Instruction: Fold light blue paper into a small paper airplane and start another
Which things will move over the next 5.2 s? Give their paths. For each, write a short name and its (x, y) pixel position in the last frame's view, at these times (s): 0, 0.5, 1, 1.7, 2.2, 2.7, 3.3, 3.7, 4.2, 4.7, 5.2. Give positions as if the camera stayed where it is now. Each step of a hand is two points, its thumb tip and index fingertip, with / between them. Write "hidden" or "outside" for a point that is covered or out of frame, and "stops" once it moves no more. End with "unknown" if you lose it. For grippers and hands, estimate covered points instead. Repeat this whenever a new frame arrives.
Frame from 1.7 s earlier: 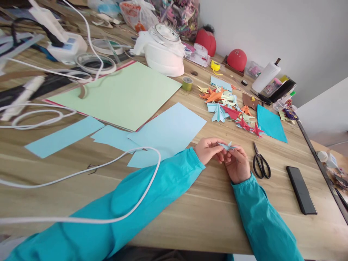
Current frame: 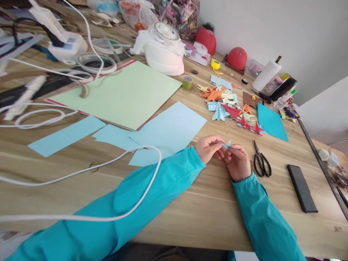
left hand: (225, 145)/(225, 144) (224, 144)/(223, 142) (222, 145)/(222, 143) (220, 144)/(224, 143) (225, 148)/(227, 145) (227, 151)/(228, 149) (233, 152)/(228, 153) (233, 153)/(227, 154) (233, 154)/(226, 155) (233, 150)/(226, 150) (232, 150)/(224, 152)
right hand: (230, 149)/(233, 148) (231, 149)/(234, 147) (229, 150)/(232, 148) (231, 149)/(234, 147) (230, 150)/(233, 148) (227, 152)/(230, 152) (227, 153)/(231, 151) (229, 152)/(232, 152) (228, 151)/(230, 151) (230, 149)/(234, 148) (227, 150)/(224, 152)

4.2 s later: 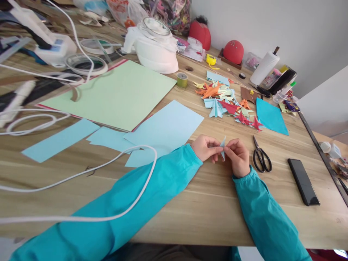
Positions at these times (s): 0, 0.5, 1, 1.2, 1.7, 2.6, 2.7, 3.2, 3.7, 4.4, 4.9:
left hand: (231, 151)/(224, 152) (230, 146)/(224, 147) (230, 146)/(222, 149) (226, 145)/(221, 147) (225, 142)/(221, 146) stops
right hand: (226, 148)/(228, 148) (228, 146)/(232, 145) (225, 147)/(222, 149) stops

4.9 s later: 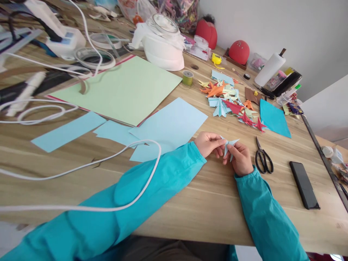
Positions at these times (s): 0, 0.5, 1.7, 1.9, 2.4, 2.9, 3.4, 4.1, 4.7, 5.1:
left hand: (231, 141)/(225, 146) (226, 141)/(227, 137) (222, 136)/(224, 137) (230, 142)/(224, 145) (229, 138)/(224, 144) (226, 134)/(223, 141) (225, 135)/(222, 141) (229, 138)/(223, 143) (227, 134)/(224, 146) (227, 136)/(223, 141)

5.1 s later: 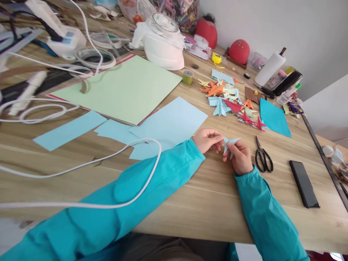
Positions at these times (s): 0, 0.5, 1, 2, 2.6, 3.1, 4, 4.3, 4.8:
left hand: (227, 135)/(222, 140) (226, 138)/(223, 141) (226, 135)/(223, 142) (224, 132)/(221, 139) (231, 142)/(223, 145) (231, 142)/(225, 146) (229, 139)/(223, 143) (226, 136)/(223, 143) (225, 136)/(222, 143)

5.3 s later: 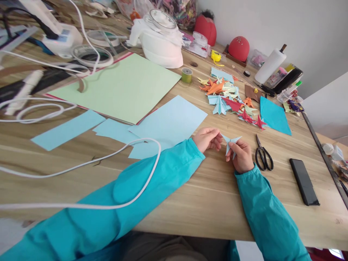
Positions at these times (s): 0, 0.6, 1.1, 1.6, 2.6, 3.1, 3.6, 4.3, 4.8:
left hand: (224, 128)/(221, 137) (232, 143)/(225, 146) (230, 142)/(223, 145) (225, 131)/(220, 138) (223, 129)/(218, 136) (230, 139)/(220, 141) (229, 141)/(221, 138) (232, 145)/(223, 148) (231, 147)/(225, 150)

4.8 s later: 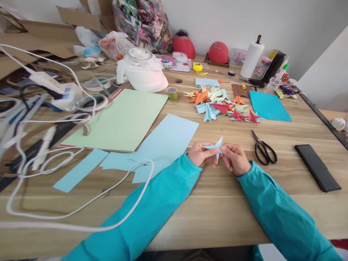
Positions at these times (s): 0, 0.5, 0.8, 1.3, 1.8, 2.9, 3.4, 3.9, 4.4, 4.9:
left hand: (222, 150)/(220, 154) (217, 142)/(218, 152) (216, 139)/(214, 148) (221, 147)/(216, 151) (220, 145)/(210, 150) (212, 134)/(210, 143) (224, 149)/(218, 149) (221, 147)/(218, 149) (220, 149)/(217, 136) (219, 144)/(210, 127)

